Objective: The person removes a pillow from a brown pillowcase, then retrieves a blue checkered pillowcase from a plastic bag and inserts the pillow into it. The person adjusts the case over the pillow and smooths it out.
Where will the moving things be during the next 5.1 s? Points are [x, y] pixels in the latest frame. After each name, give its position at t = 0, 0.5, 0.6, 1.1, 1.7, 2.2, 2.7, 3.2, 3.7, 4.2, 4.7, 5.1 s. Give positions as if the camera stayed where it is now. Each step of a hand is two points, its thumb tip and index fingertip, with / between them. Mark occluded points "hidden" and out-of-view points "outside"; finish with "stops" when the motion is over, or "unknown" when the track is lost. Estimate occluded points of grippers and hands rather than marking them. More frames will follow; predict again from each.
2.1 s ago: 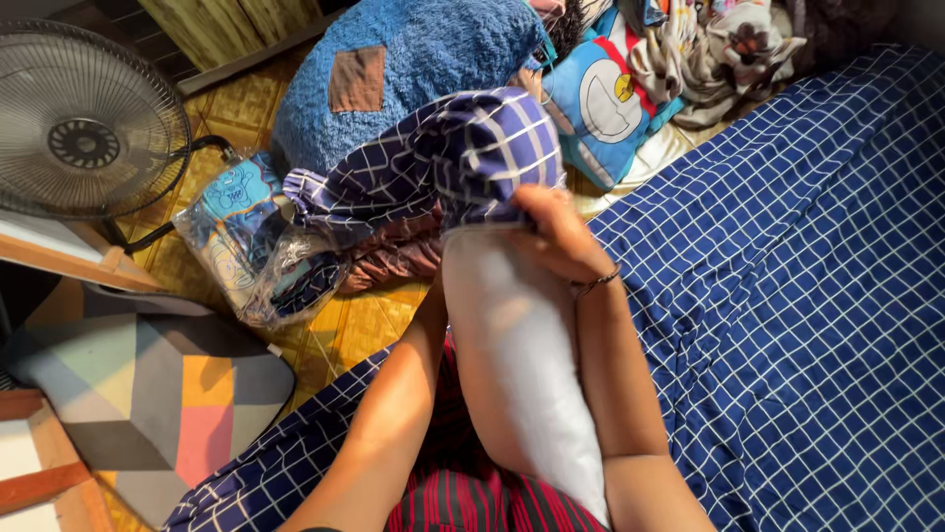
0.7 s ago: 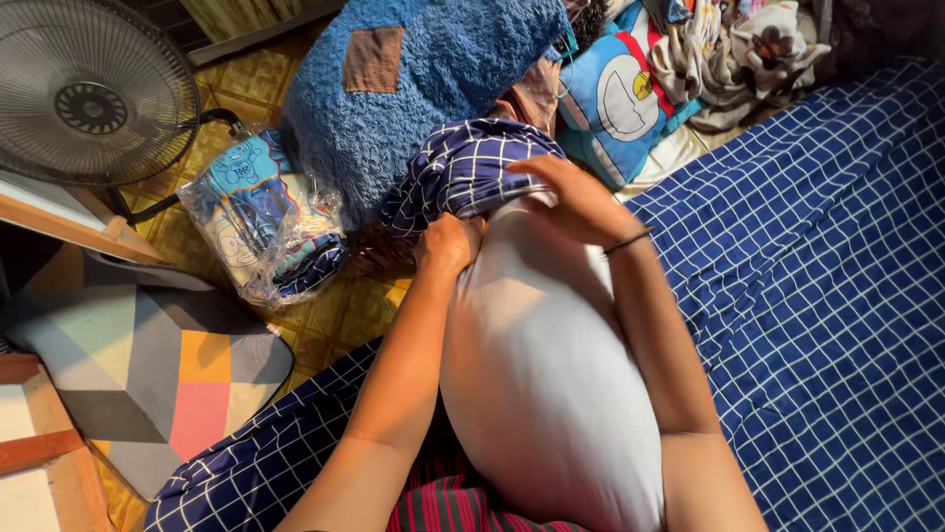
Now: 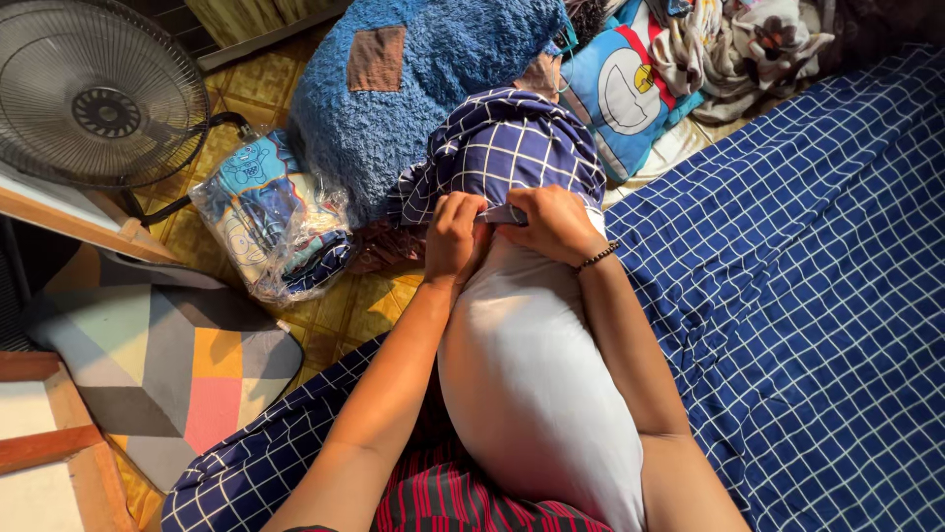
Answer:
white pillow: [537, 369] [533, 364] [535, 367] [526, 367] [520, 366] [525, 366] [529, 363] [534, 348] [526, 339] [513, 369] [515, 365] [505, 362]
blue checkered pillowcase: [505, 152] [486, 154] [499, 146] [505, 149] [488, 141] [479, 130] [484, 140] [473, 120] [496, 114] [492, 132] [481, 141] [491, 165]
left hand: [484, 218]/[481, 210] [489, 235]/[486, 231] [476, 213]/[473, 208] [454, 148]/[448, 137] [502, 95]/[487, 84] [486, 202]/[483, 209] [505, 252]/[494, 253] [472, 235]/[457, 253] [460, 211]/[448, 197] [500, 190]/[498, 183] [528, 222]/[513, 227] [493, 80]/[489, 74]
right hand: [502, 234]/[522, 218] [567, 189]/[568, 173] [561, 193]/[556, 171] [520, 215]/[527, 206] [499, 218]/[516, 214] [520, 201]/[528, 183] [551, 192]/[556, 178] [548, 213]/[543, 204] [557, 164]/[559, 161] [520, 200]/[526, 189] [522, 205]/[525, 192] [523, 212]/[520, 206]

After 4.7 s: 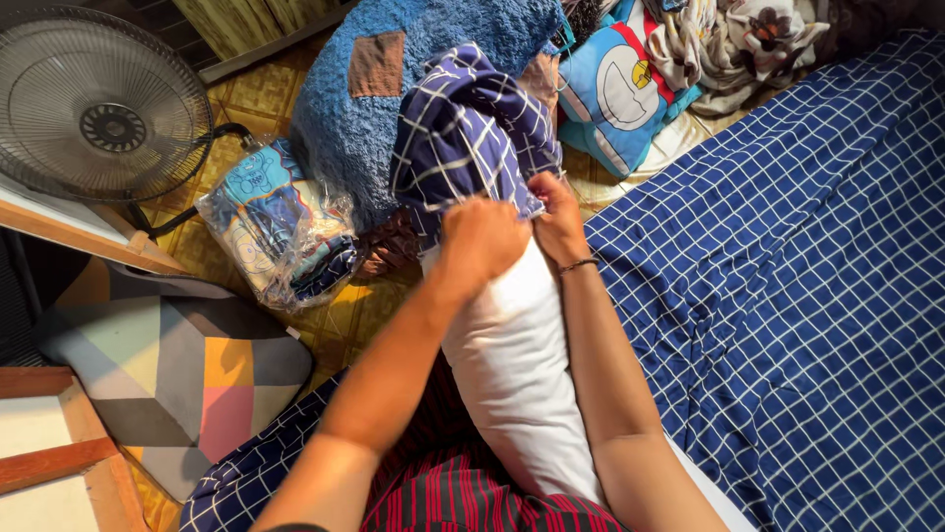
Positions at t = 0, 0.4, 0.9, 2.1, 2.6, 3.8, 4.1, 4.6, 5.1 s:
white pillow: [517, 362] [507, 359] [521, 351] [521, 360] [545, 360] [515, 354] [497, 361] [515, 352] [522, 368]
blue checkered pillowcase: [472, 139] [485, 163] [500, 139] [482, 148] [466, 168] [469, 186] [464, 199] [462, 164] [451, 163]
left hand: [523, 218]/[509, 224] [483, 78]/[478, 71] [512, 215]/[500, 183] [521, 222]/[501, 225] [479, 247]/[462, 253] [431, 234]/[431, 220] [466, 166]/[455, 151] [445, 184]/[425, 173] [456, 228]/[460, 213]
right hand: [517, 201]/[520, 188] [518, 208]/[515, 203] [551, 194]/[556, 195] [545, 192]/[560, 178] [532, 209]/[547, 165] [494, 219]/[495, 213] [467, 257]/[485, 236] [503, 231]/[510, 188] [505, 244]/[506, 227]

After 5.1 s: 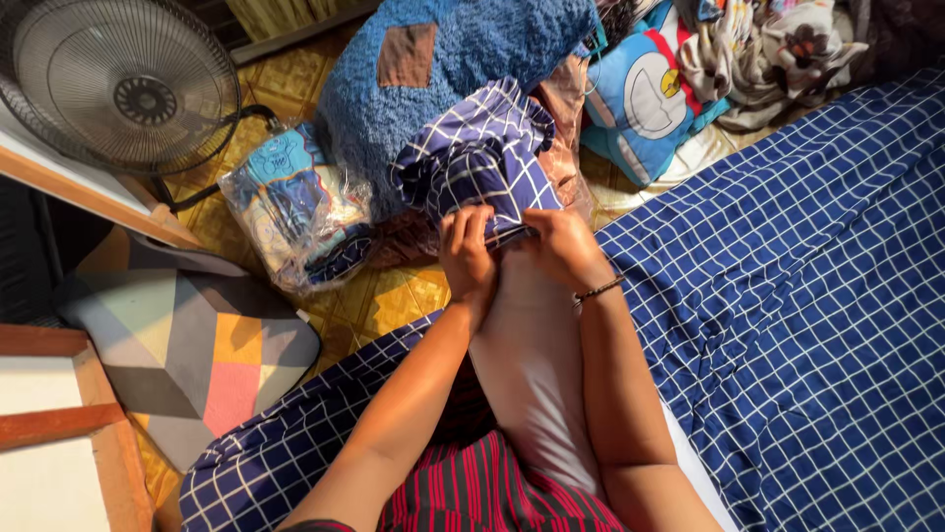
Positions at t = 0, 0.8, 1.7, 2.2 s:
blue checkered pillowcase: [480, 160] [451, 173] [470, 179] [461, 187]
left hand: [480, 224]/[486, 210] [489, 214]/[495, 195] [495, 241]/[495, 224] [515, 257]/[497, 259]
right hand: [527, 245]/[529, 228] [526, 232]/[527, 203] [559, 236]/[547, 232] [554, 256]/[542, 220]

